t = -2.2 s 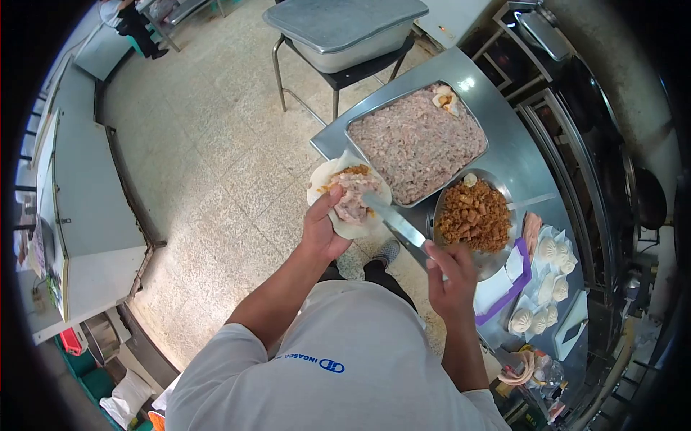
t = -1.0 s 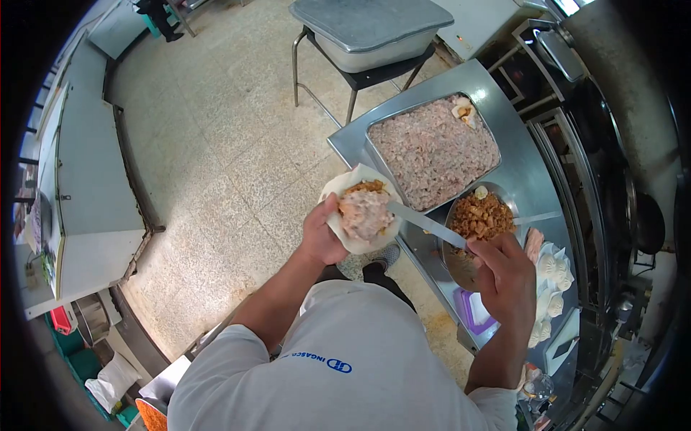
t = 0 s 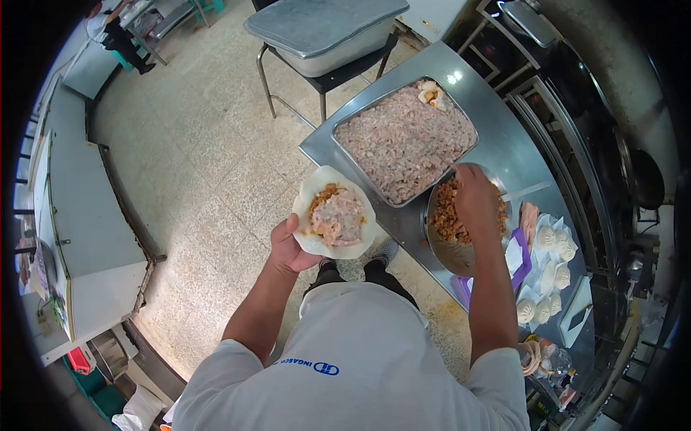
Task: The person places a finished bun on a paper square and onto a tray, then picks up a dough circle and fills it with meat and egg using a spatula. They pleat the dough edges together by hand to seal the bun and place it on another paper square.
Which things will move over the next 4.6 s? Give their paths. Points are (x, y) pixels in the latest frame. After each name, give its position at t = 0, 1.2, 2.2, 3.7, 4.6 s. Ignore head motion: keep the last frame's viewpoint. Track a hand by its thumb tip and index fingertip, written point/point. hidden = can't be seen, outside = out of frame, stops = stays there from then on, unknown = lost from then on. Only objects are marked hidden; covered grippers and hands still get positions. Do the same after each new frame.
white dough wrapper with filling (bun): (335, 213) (334, 209) (342, 203) (323, 198) (398, 183)
metal spatula: hidden (407, 182) (423, 217) (394, 212) (457, 177)
left hand: (298, 212)/(333, 192) (319, 218)/(336, 191) (306, 177)/(342, 177) (297, 173)/(334, 173) (370, 154)/(405, 157)
right hand: (462, 180)/(457, 165) (430, 190)/(425, 181) (461, 248)/(458, 231) (441, 238)/(438, 221) (498, 187)/(492, 173)

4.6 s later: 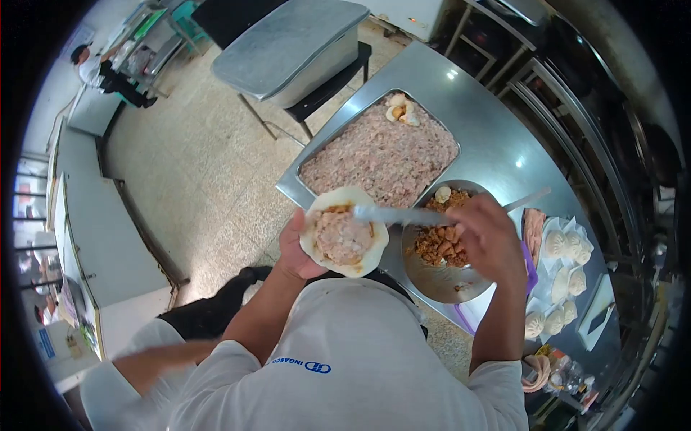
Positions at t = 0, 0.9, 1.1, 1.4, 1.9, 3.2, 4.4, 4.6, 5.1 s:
white dough wrapper with filling (bun): (344, 232) (310, 178) (319, 169) (345, 147) (317, 155) (305, 169) (318, 182) (317, 186) (306, 170)
metal spatula: (410, 217) (437, 149) (440, 152) (443, 163) (437, 171) (402, 203) (360, 208) (360, 209) (370, 201)
boiled egg wedge: hidden (411, 116) (415, 115) (399, 124) (398, 140) (377, 166) (309, 180) (315, 186) (305, 172)
left hand: (309, 209)/(355, 200) (279, 157)/(320, 154) (287, 148)/(328, 148) (336, 150)/(350, 134) (294, 152)/(319, 138) (277, 164)/(307, 149) (308, 186)/(336, 164) (305, 191)/(336, 168) (270, 155)/(316, 146)
right hand: (463, 221)/(452, 207) (444, 159)/(448, 153) (449, 166)/(453, 161) (461, 192)/(466, 180) (454, 199)/(455, 188) (414, 221)/(415, 216) (395, 240)/(389, 220) (389, 239)/(379, 219) (389, 231)/(385, 210)

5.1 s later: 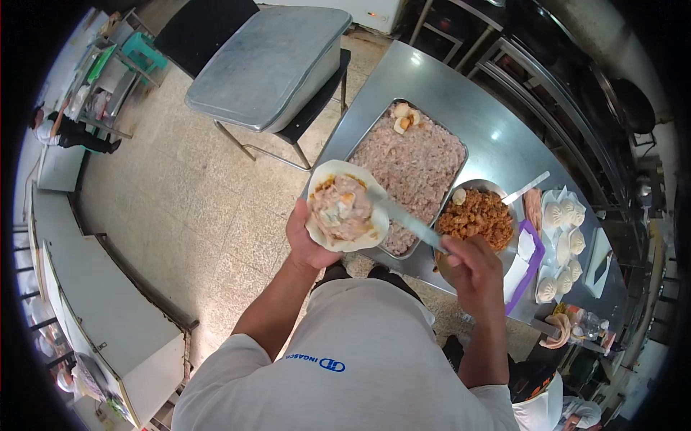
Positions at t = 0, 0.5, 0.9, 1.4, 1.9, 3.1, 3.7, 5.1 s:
white dough wrapper with filling (bun): (345, 207) (338, 204) (355, 223) (366, 225) (379, 219) (383, 227) (387, 225) (384, 232)
metal spatula: (412, 224) (422, 215) (401, 245) (476, 225) (461, 222) stops
boiled egg wedge: (340, 207) (335, 204) (357, 222) (368, 228) (381, 223) (380, 234) (390, 234) (386, 239)
left hand: (304, 198)/(346, 178) (292, 189)/(340, 174) (322, 196)/(364, 196) (326, 217)/(374, 201) (366, 212)/(361, 197) (377, 215)/(378, 189) (385, 217)/(382, 193) (369, 206)/(376, 195)
right hand: (447, 254)/(443, 237) (452, 251)/(451, 236) (448, 255)/(440, 241) (417, 222)/(420, 214) (410, 195)/(374, 195) (430, 212)/(403, 196) (432, 211)/(409, 194) (427, 207)/(397, 195)

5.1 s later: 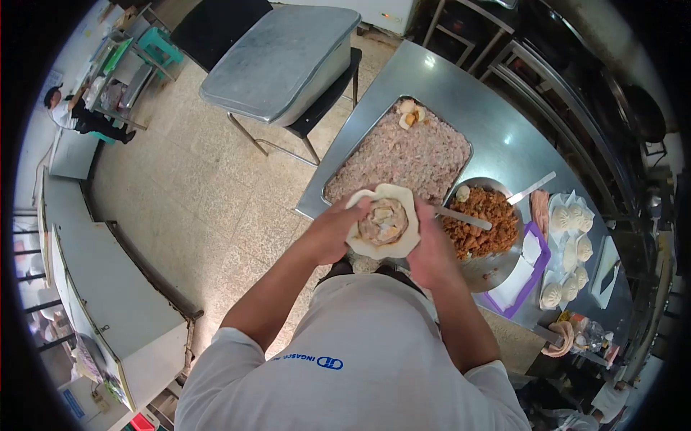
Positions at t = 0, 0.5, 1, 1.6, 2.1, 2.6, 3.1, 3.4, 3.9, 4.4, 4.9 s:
white dough wrapper with filling (bun): (382, 221) (353, 223) (356, 231) (356, 240) (358, 241) (361, 242) (359, 241) (361, 238) (362, 240) (367, 234) (369, 231)
boiled egg wedge: (384, 228) (356, 220) (361, 232) (360, 246) (365, 245) (368, 247) (369, 244) (372, 239) (375, 243) (377, 235) (382, 232)
left hand: (368, 195)/(376, 186) (308, 164)/(365, 166) (296, 183)/(358, 183) (298, 181)/(364, 193) (309, 184)/(374, 195) (307, 182)/(376, 195) (299, 179)/(379, 197) (293, 179)/(380, 199) (306, 188)/(376, 211) (306, 185)/(376, 203) (324, 198)/(381, 200)
right hand: (424, 197)/(397, 186) (427, 221)/(407, 205) (391, 243)/(390, 247) (399, 236)/(405, 241) (400, 236)/(407, 238) (402, 238)/(408, 235) (404, 232)/(410, 233) (402, 236)/(409, 233) (405, 228)/(408, 226) (407, 233)/(410, 225) (412, 222)/(415, 218)

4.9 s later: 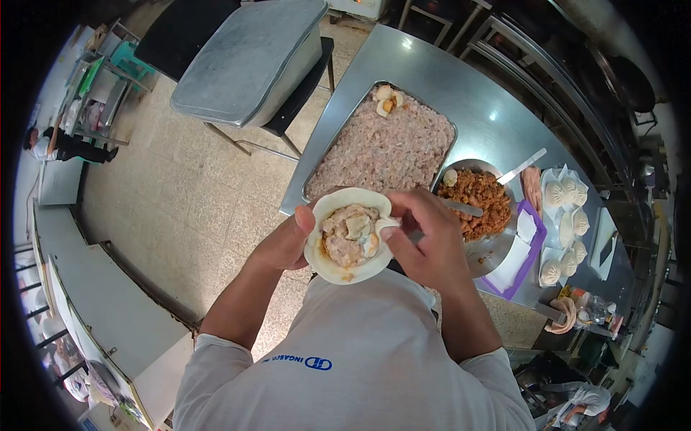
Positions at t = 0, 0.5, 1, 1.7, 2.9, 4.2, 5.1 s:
white dough wrapper with filling (bun): (349, 235) (350, 237) (356, 227) (358, 216) (354, 220) (357, 221) (354, 226)
boiled egg wedge: (363, 234) (364, 236) (369, 228) (369, 217) hidden hidden hidden
left hand: (295, 208)/(361, 198) (324, 213)/(367, 199) (352, 209)/(375, 194) (355, 172)/(370, 187) (277, 202)/(363, 178) (288, 187)/(370, 181) (286, 182)/(372, 185)
right hand: (394, 221)/(397, 216) (388, 225)/(393, 219) (392, 226)/(395, 217) (390, 209)/(393, 203) stops

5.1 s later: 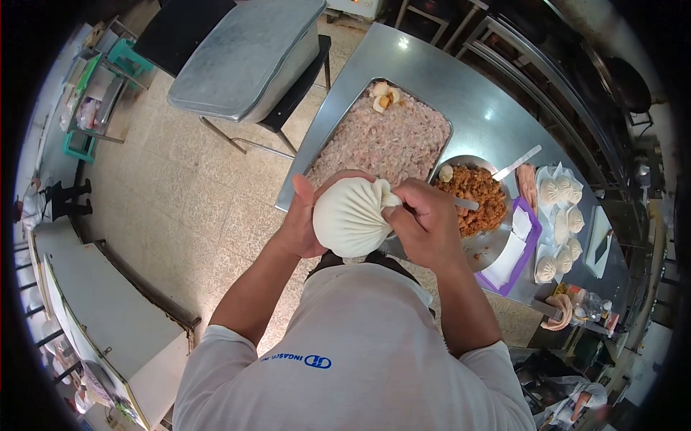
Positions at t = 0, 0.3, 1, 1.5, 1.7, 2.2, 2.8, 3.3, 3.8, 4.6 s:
white dough wrapper with filling (bun): (352, 217) (352, 221) (347, 223) (347, 234) (342, 224) (342, 221) (328, 221) (306, 209) (300, 224) (385, 295)
left hand: (284, 172)/(369, 177) (292, 182)/(371, 179) (281, 166)/(371, 192) (293, 185)/(372, 193) (273, 168)/(363, 198) (282, 165)/(360, 182) (266, 171)/(346, 176) (241, 169)/(320, 161) (240, 174)/(318, 172) (332, 232)/(406, 250)
right hand: (387, 207)/(389, 198) (388, 202)/(390, 198) (385, 226)/(394, 224) (385, 231)/(387, 218) (385, 233)/(391, 231) (378, 224)/(379, 215) (355, 242)/(353, 230) (342, 227)/(335, 212) (318, 239)/(309, 226) (395, 316)/(401, 312)

